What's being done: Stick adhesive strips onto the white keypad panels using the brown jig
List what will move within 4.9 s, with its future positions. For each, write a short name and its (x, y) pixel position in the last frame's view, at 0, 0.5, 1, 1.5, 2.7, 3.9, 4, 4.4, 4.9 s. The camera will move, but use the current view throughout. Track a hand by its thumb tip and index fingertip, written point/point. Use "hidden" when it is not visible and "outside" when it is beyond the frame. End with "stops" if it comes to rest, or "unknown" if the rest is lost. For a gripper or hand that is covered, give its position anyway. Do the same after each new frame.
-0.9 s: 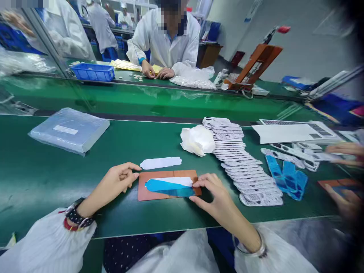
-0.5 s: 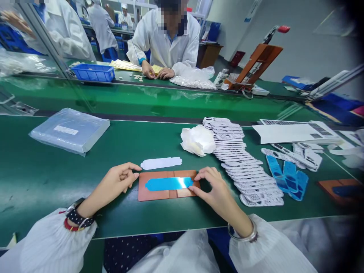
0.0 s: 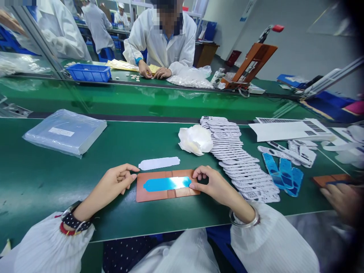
white keypad panel: (260, 197) (258, 197) (262, 197) (256, 191) (223, 257) (168, 180) stops
left hand: (138, 173)/(138, 173) (139, 174)/(138, 174) (139, 173)/(138, 172) (138, 173)/(138, 171) (179, 233)/(182, 211) (148, 189)/(152, 182) (148, 189)/(152, 182) (149, 189)/(151, 183) (149, 190)/(153, 185)
right hand: (189, 183)/(193, 181) (265, 200)/(257, 195) (262, 208)/(261, 206) (257, 199)/(250, 192) (221, 252)/(222, 256) (185, 187)/(183, 178) (185, 187)/(183, 178) (187, 185)/(184, 177) (187, 184)/(185, 180)

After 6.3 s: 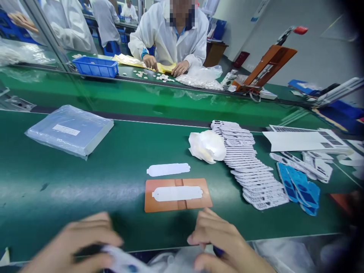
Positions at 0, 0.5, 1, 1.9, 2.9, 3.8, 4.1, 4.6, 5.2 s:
blue adhesive strip with white backing: (177, 193) (187, 193) (188, 193) (187, 193) (177, 193) stops
white backing liner: hidden hidden hidden (188, 193) outside hidden hidden hidden hidden
white keypad panel: hidden hidden hidden hidden (277, 205) (277, 205) (277, 205) (272, 237) (237, 250)
right hand: (188, 250)/(187, 241) (158, 196)/(159, 207) (158, 193)/(160, 205) (155, 198)/(157, 197) (254, 161)/(241, 159) (289, 203)/(285, 203) (281, 224)/(269, 213) (274, 240)/(252, 224) (232, 256)/(214, 229)

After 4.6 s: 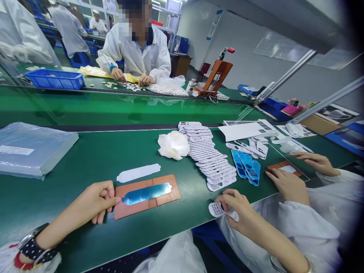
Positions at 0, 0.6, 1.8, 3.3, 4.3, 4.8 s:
white keypad panel: (224, 210) (189, 226) (144, 191) (145, 189) (136, 192) hidden
left hand: (125, 199)/(111, 202) (131, 219)/(130, 230) (127, 206)/(130, 194) (126, 201)/(130, 201) (135, 200)/(139, 204) unknown
right hand: (231, 214)/(215, 205) (195, 236)/(179, 217) (166, 194)/(163, 185) (166, 190)/(164, 188) (152, 191)/(149, 196) (150, 174)/(147, 171)

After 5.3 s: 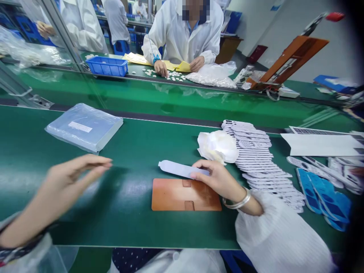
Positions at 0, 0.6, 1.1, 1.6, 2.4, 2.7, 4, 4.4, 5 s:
blue adhesive strip with white backing: (183, 170) (185, 185) (188, 183) (193, 177) (184, 194) (188, 194) (190, 194) (185, 194) (185, 194)
white backing liner: hidden hidden hidden hidden hidden (197, 194) (199, 194) (219, 197) hidden
white-backed adhesive strip: hidden (179, 192) (172, 180) (166, 171) (173, 170) stops
right hand: (189, 174)/(190, 174) (196, 183)/(194, 186) (195, 184)/(194, 177) (209, 175)/(211, 176) (206, 189)/(208, 190) (170, 196)/(169, 201) (168, 192)/(168, 200) (242, 203)/(244, 209) unknown

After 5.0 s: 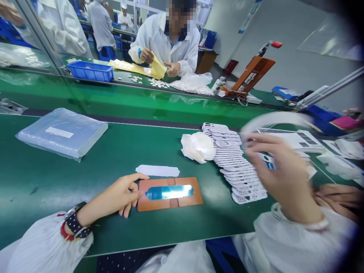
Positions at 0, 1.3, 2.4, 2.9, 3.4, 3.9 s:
white keypad panel: hidden (218, 132) (188, 226) (173, 209) (173, 191) (171, 192)
left hand: (145, 192)/(148, 180) (147, 191)/(147, 181) (166, 269)/(161, 257) (153, 211)/(152, 220) (151, 198)/(154, 188) (151, 198)/(155, 187)

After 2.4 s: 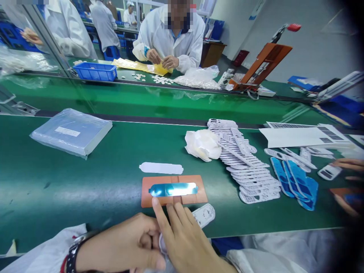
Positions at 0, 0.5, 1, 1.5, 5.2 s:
white keypad panel: (191, 224) (176, 207) (176, 188) (175, 189) hidden
left hand: (168, 265)/(163, 253) (156, 208)/(155, 216) (154, 195)/(157, 185) (155, 194)/(159, 184) (120, 179)/(125, 174)
right hand: (171, 225)/(154, 201) (194, 211)/(188, 192) (190, 194)/(185, 181) (191, 193)/(188, 182) (209, 155)/(203, 152)

